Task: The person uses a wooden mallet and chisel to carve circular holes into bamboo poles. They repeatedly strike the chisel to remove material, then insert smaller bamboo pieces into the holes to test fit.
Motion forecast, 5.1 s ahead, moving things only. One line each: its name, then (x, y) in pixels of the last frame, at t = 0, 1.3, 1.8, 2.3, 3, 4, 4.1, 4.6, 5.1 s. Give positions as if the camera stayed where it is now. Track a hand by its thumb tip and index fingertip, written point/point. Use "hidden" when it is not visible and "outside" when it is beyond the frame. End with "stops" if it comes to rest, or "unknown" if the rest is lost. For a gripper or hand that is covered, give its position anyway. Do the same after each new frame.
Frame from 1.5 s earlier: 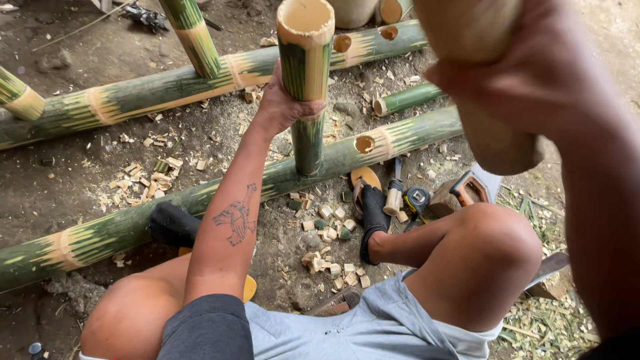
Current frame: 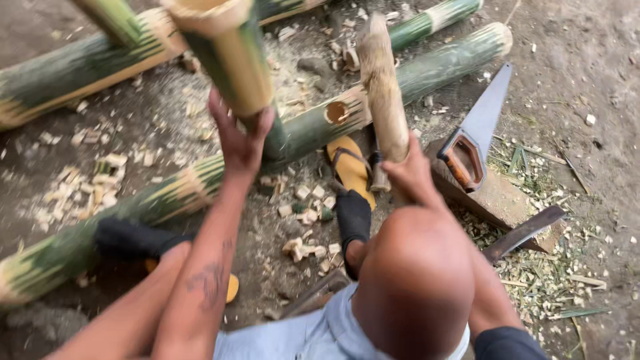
short thick green bamboo piece: (243, 80) (311, 193) (299, 206) (236, 70) (231, 73) (241, 72) (244, 74) (239, 78) (237, 82)
wooden log mallet: (384, 98) (409, 127) stops
long bamboo pole with two holes: (255, 160) (217, 163) (222, 162) (240, 156) (256, 150) stops
small thin marking stick: hidden (288, 124) (291, 130) (294, 135) (283, 138) (273, 164) (272, 167) (273, 162) (278, 160)
left hand: (271, 117)/(228, 91) (292, 179)/(258, 150) (286, 198)/(274, 189) (248, 54)/(199, 24) (244, 50)/(203, 29) (251, 57)/(200, 33) (247, 52)/(197, 30) (248, 56)/(202, 36) (246, 54)/(202, 36)
right hand: (382, 166)/(408, 132) (296, 123)/(299, 121) (273, 146)/(272, 144) (299, 139)/(293, 134) (290, 157)/(285, 150) (281, 181)/(268, 167) (282, 173)/(274, 162) (281, 168)/(275, 159) (287, 161)/(284, 153)

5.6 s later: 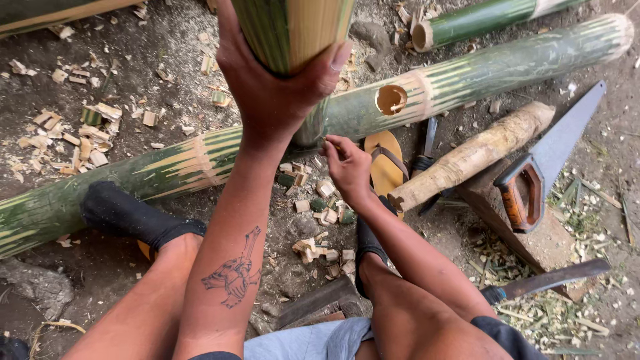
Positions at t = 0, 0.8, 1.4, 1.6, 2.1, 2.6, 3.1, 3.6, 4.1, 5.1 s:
short thick green bamboo piece: (295, 48) (290, 28) (268, 28) (227, 20) (205, 71) stops
wooden log mallet: (473, 155) (473, 155) (473, 155) (473, 155) (473, 155) (476, 162) (598, 87) (406, 44) (355, 29) outside
wooden-handled chisel: (423, 160) (423, 160) (423, 160) (423, 160) (423, 160) (423, 160) (450, 194) (277, 60) (278, 67) (293, 67)
left hand: (340, 50)/(280, 1) (322, 50)/outside outside (325, 14)/outside (302, 71)/(288, 31) (419, 173)/(433, 166) (438, 186)/(457, 171) (295, 34)/(294, 34) (281, 26)/(281, 28) (307, 48)/(303, 36)
right hand: (322, 149)/(322, 140) outside outside (374, 33)/(363, 31) (410, 88)/(418, 81) (442, 176)/(436, 178) (512, 169)/(551, 146) (434, 142)/(460, 64) (379, 126)/(397, 40) (433, 88)/outside

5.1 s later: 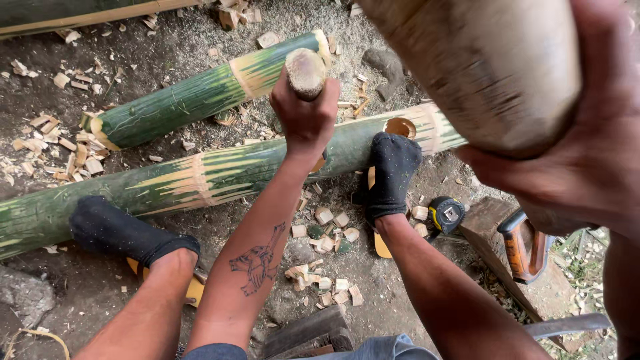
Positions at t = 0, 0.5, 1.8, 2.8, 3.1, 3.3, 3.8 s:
wooden log mallet: (480, 60) (537, 73) (384, 79) (482, 77) (388, 79) (498, 72) (461, 90)
wooden-handled chisel: (308, 100) (313, 104) (318, 115) (322, 98) (323, 111) (323, 106) (313, 93)
left hand: (325, 83)/(322, 70) (330, 92)/(324, 79) (347, 92)/(342, 100) (343, 90)/(339, 91) (346, 96)/(344, 87) (343, 99)/(338, 93) (335, 76)/(329, 74)
right hand: (461, 159)/(512, 21) (372, 154)/(377, 155) (381, 150)/(380, 140) (379, 148)/(383, 148) (379, 145)/(381, 139) (376, 149)/(380, 147) (378, 149)/(381, 144)

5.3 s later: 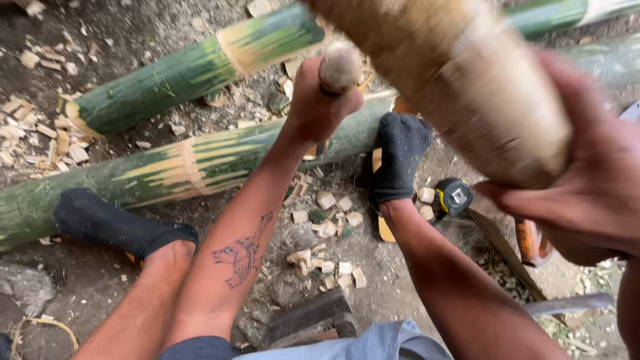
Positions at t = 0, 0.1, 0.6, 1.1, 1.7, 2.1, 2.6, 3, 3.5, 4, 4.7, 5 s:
wooden log mallet: (465, 80) (540, 81) (445, 97) (437, 103) (433, 97) (469, 83) (557, 85) (519, 63) (488, 80) (377, 72) (532, 77) (426, 69)
wooden-handled chisel: (333, 92) (337, 99) (203, 77) (258, 83) (292, 75) (300, 74) (294, 83) (293, 78) (300, 76) (296, 96) stops
left hand: (357, 97)/(348, 94) (356, 101)/(348, 95) (220, 62)/(204, 42) (258, 18)/(253, 17) (312, 21)/(305, 29) (328, 40)/(316, 39) (319, 59)/(314, 50) (324, 69)/(317, 55) (326, 62)/(318, 42) (322, 65)/(310, 56) (324, 80)/(313, 69) (325, 84)/(312, 67)
right hand: (379, 137)/(386, 138) (380, 145)/(388, 145) (438, 192)/(469, 87) (449, 210)/(489, 94) (449, 210)/(488, 95) (456, 204)/(517, 69) (448, 191)/(478, 62) (464, 185)/(485, 88) (468, 199)/(533, 54) (442, 187)/(484, 58) (414, 193)/(436, 63) (416, 193)/(435, 74)

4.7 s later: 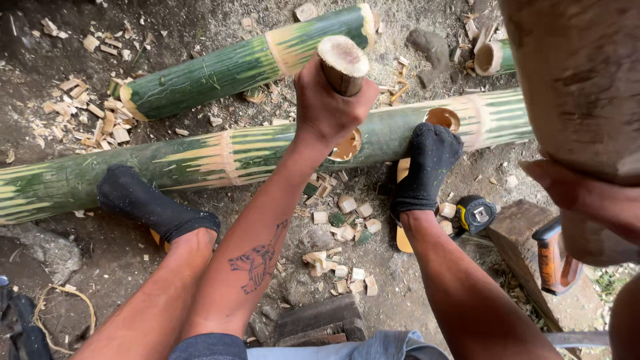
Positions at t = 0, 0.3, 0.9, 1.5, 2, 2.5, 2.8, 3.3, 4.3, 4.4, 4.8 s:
wooden log mallet: (580, 85) (470, 71) (546, 73) (492, 87) (462, 90) (415, 81) (346, 92) (403, 85) (392, 94) (341, 89) (366, 95)
wooden-handled chisel: (340, 88) (338, 88) (340, 95) (310, 66) (286, 105) (289, 116) (290, 120) (316, 109) (289, 124) stops
left hand: (363, 77)/(353, 65) (363, 80)/(353, 63) (357, 90)/(347, 79) (352, 60)/(336, 55) (305, 75)/(302, 79) (301, 99)/(298, 98) (315, 104)/(305, 107) (329, 98)/(323, 99) (305, 111)/(284, 100) (320, 108)/(300, 103) (320, 101)/(306, 103)
right hand: (445, 191)/(483, 66) (446, 192)/(479, 76) (435, 200)/(455, 97) (486, 216)/(543, 96) (471, 206)/(529, 80) (442, 193)/(460, 56) (443, 200)/(449, 69) (462, 216)/(472, 92) (440, 205)/(437, 61) (445, 209)/(433, 81) (452, 214)/(447, 90)

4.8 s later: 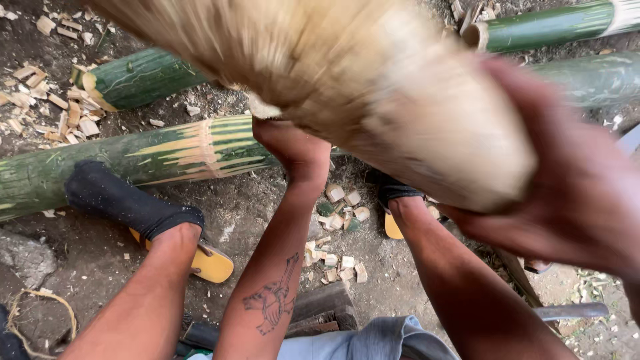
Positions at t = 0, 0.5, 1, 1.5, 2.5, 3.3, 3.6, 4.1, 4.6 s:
short thick green bamboo piece: (160, 75) (160, 75) (160, 75) (160, 75) (160, 75) (160, 75) (245, 49) hidden hidden
wooden log mallet: (365, 85) (320, 89) (527, 100) (507, 107) (450, 112) (430, 88) (499, 70) outside hidden
wooden-handled chisel: (280, 118) (309, 103) (350, 81) (369, 81) (291, 128) (306, 236) stops
left hand: (312, 90)/(298, 92) (333, 90)/(327, 90) (374, 62)/(370, 46) (397, 64)/(388, 60) (304, 102)/(278, 89) (297, 102)/(284, 75) (285, 34)/outside (476, 51)/outside (504, 93)/outside
right hand: (451, 212)/(452, 82) (425, 212)/(424, 89) (485, 186)/(550, 94) (414, 139)/(416, 126) (471, 218)/(514, 122) (439, 200)/(494, 138) (461, 199)/(550, 146) outside unknown

